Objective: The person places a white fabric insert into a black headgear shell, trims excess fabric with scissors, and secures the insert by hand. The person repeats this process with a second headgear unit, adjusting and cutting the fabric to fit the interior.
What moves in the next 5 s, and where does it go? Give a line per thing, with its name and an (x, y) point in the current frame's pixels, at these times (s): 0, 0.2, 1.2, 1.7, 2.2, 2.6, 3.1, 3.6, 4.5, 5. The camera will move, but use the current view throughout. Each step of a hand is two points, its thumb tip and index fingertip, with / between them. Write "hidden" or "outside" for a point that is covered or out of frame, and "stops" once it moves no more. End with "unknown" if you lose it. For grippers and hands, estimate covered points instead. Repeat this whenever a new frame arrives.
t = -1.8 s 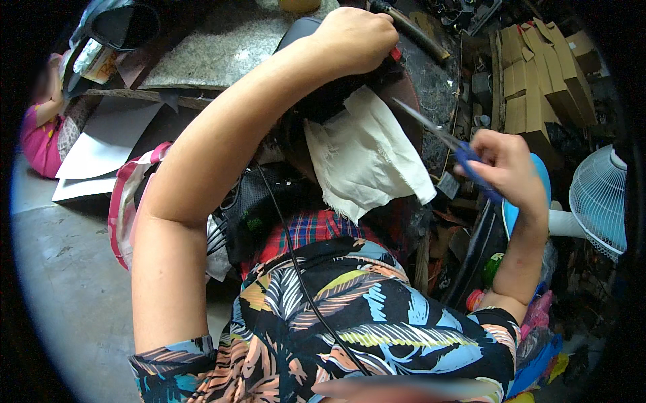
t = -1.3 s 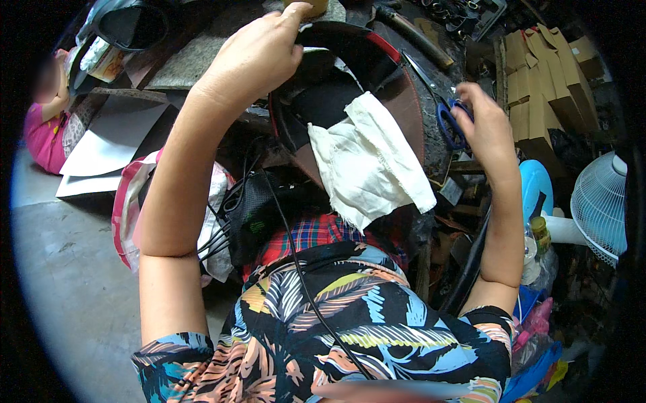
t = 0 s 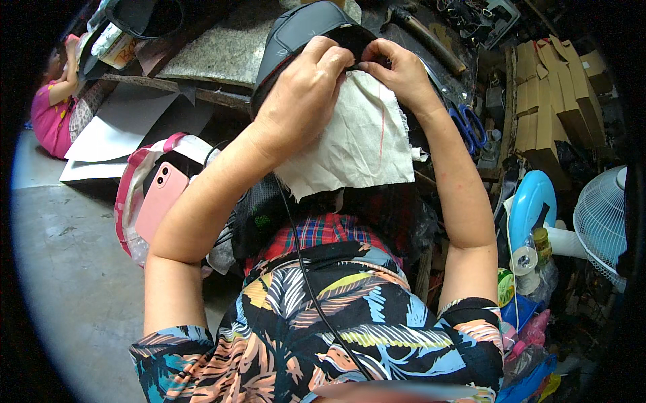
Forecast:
black headgear shell: (308, 35) (312, 37) (315, 28) (316, 28) (318, 25) (316, 27) (320, 31) (323, 35) (346, 44) (349, 23)
white fabric insert: (358, 141) (360, 145) (356, 142) (358, 139) (358, 139) (354, 140) (353, 147) (350, 152) (388, 120) (410, 92)
left hand: (351, 92)/(359, 72) (352, 105)/(359, 84) (366, 76)/(358, 53) (370, 71)/(360, 51) (364, 61)/(357, 54) (359, 80)/(359, 68) (359, 82)/(363, 72) (352, 103)/(366, 89) (282, 44)/(294, 18) (327, 62)/(356, 30)
right hand: (362, 65)/(365, 57) (386, 50)/(384, 53) (377, 83)/(381, 70) (379, 76)/(388, 62) (376, 75)/(394, 46) (376, 80)/(391, 47) (381, 95)/(378, 88) (405, 77)/(400, 73) (409, 14)/outside (383, 82)/(367, 67)

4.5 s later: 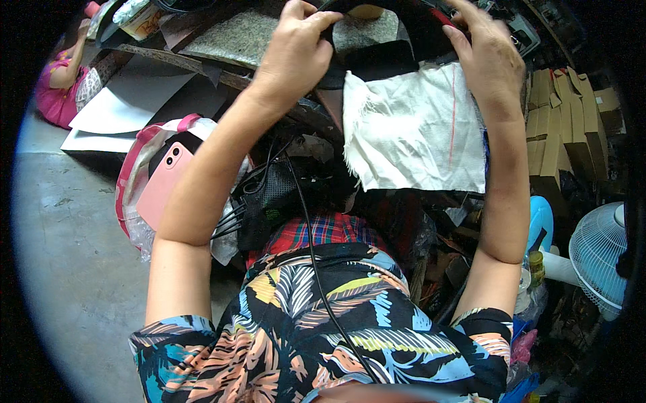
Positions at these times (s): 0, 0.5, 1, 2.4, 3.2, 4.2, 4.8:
black headgear shell: (384, 50) (389, 30) (375, 42) (371, 39) (366, 42) (370, 42) (360, 31)
white fabric insert: (414, 131) (435, 107) (411, 110) (402, 107) (400, 108) (404, 107) (405, 110)
left hand: (320, 39)/(337, 15) (361, 64)/(397, 39) (345, 92)/(346, 87) (335, 77)/(344, 59) (332, 78)/(320, 76) (342, 76)/(333, 78) (347, 90)/(331, 87)
right hand: (447, 32)/(448, 7) (411, 93)/(398, 76) (401, 98)/(381, 83) (382, 99)/(373, 91) (384, 97)/(374, 90) (381, 106)/(382, 99) (355, 79)/(354, 71)

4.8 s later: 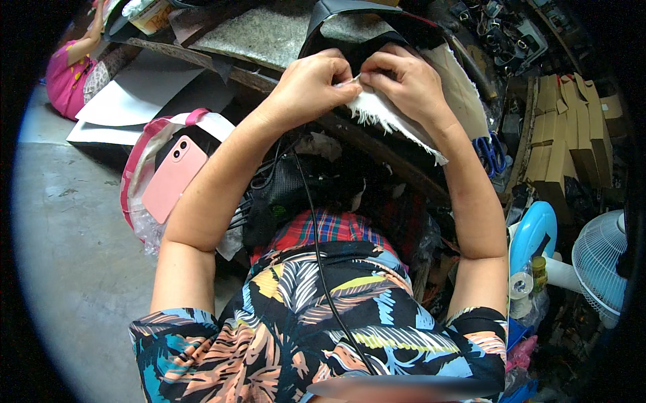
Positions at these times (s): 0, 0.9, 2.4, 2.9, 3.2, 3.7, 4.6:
black headgear shell: (371, 30) (391, 40) (386, 45) (405, 41) (400, 44) (400, 47) (398, 50)
white fabric insert: (414, 111) (431, 112) (430, 109) (465, 105) (460, 111) stops
left hand: (357, 88)/(340, 85) (362, 81)/(376, 71) (349, 66)/(366, 48) (364, 61)/(381, 51) (371, 72)/(377, 56) (373, 76)/(367, 67) (372, 92)/(369, 78)
right hand: (365, 78)/(364, 70) (488, 141)/(498, 125) (494, 145)/(504, 139) (370, 110)/(392, 84) (400, 86)/(398, 83) (416, 77)/(414, 85) (403, 96)/(389, 83)

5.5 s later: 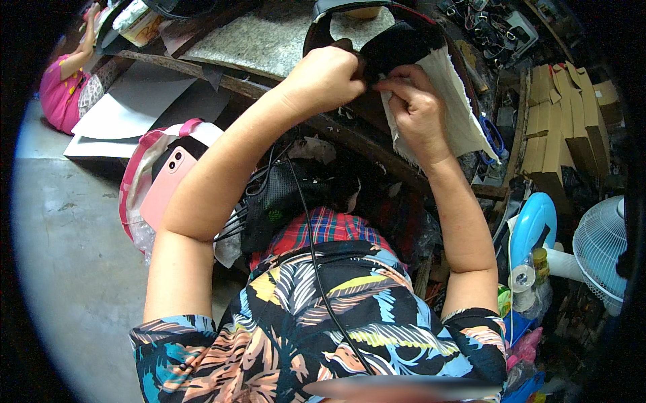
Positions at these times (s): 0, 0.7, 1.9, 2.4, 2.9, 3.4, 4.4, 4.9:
left hand: (353, 83)/(345, 78) (359, 70)/(359, 68) (362, 73)/(364, 70) (363, 71)/(362, 67) (353, 84)/(346, 77) (342, 73)/(355, 73) (367, 74)/(366, 65) (365, 77)/(374, 61)
right hand: (389, 94)/(376, 85) (391, 102)/(366, 83) (393, 94)/(373, 77) (391, 94)/(372, 78) (388, 94)/(370, 81) (385, 91)/(365, 80) (394, 94)/(378, 78) (519, 114)/(512, 101)

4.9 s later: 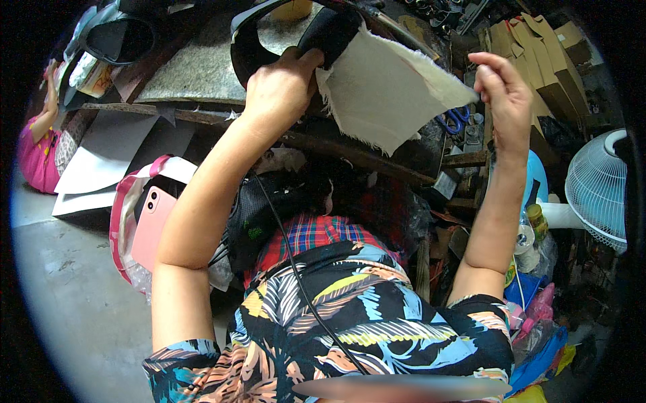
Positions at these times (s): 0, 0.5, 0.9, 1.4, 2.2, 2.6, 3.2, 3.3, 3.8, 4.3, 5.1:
black headgear shell: (323, 35) (327, 33) (331, 33) (332, 31) (323, 30) (321, 30) (319, 31) (318, 28) (313, 28) (305, 30) (322, 27)
white fabric insert: (389, 89) (391, 86) (388, 87) (390, 75) (388, 64) (387, 57) (381, 68) (380, 61) (386, 69) (377, 76) (380, 57)
blue-handled scissors: (453, 119) (447, 121) (494, 83) (391, 101) (387, 82) (387, 76) (393, 82) (394, 86) (456, 44) (436, 51) (436, 53)
left hand: (310, 78)/(316, 59) (334, 74)/(319, 54) (326, 77)/(318, 50) (315, 75)/(317, 58) (315, 68)/(312, 64) (315, 66)/(311, 61) (310, 63)/(312, 63) (310, 61)/(311, 61) (311, 67)/(303, 61) (303, 67)/(297, 66) (292, 67)/(313, 46)
right hand: (475, 75)/(465, 63) (449, 116)/(454, 99) (479, 126)/(478, 98) (422, 125)/(435, 99) (423, 96)/(430, 68) (425, 91)/(428, 62) (411, 95)/(424, 72) (411, 98)/(427, 81) (459, 59)/(464, 61) (443, 42)/(445, 42) (334, 96)/(323, 84)

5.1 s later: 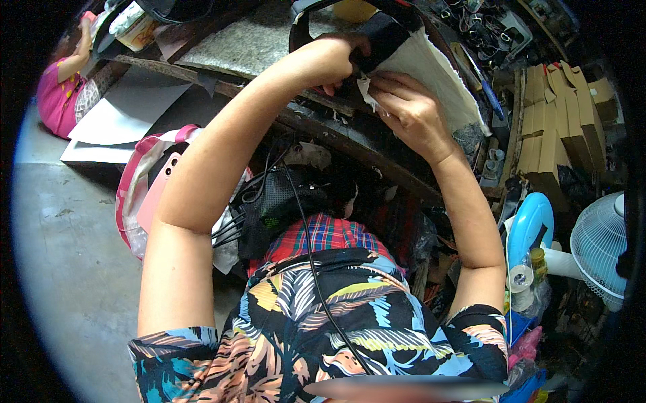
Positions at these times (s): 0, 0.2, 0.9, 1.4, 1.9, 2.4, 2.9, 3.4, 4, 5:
black headgear shell: (382, 35) (381, 37) (378, 39) (373, 42) (377, 40) (376, 45) (376, 45) (376, 42) (377, 42) (367, 47)
white fabric insert: (432, 79) (433, 80) (410, 90) (408, 93) (411, 89) (421, 82) (420, 82) (426, 79) (421, 83) (417, 93)
left hand: (344, 67)/(368, 51) (346, 68)/(368, 54) (364, 80)/(369, 56) (355, 90)/(382, 74) (348, 100)/(379, 73) (324, 85)/(349, 68) (345, 85)/(349, 74) (348, 78)/(349, 69) (354, 75)/(354, 70) (341, 81)/(337, 86)
right hand: (381, 105)/(373, 91) (372, 105)/(367, 91) (416, 104)/(411, 80) (429, 114)/(416, 90) (418, 113)/(417, 95) (381, 111)/(370, 96) (376, 115)/(371, 103) (372, 125)/(366, 108) (361, 131)/(360, 107) (363, 134)/(363, 121)

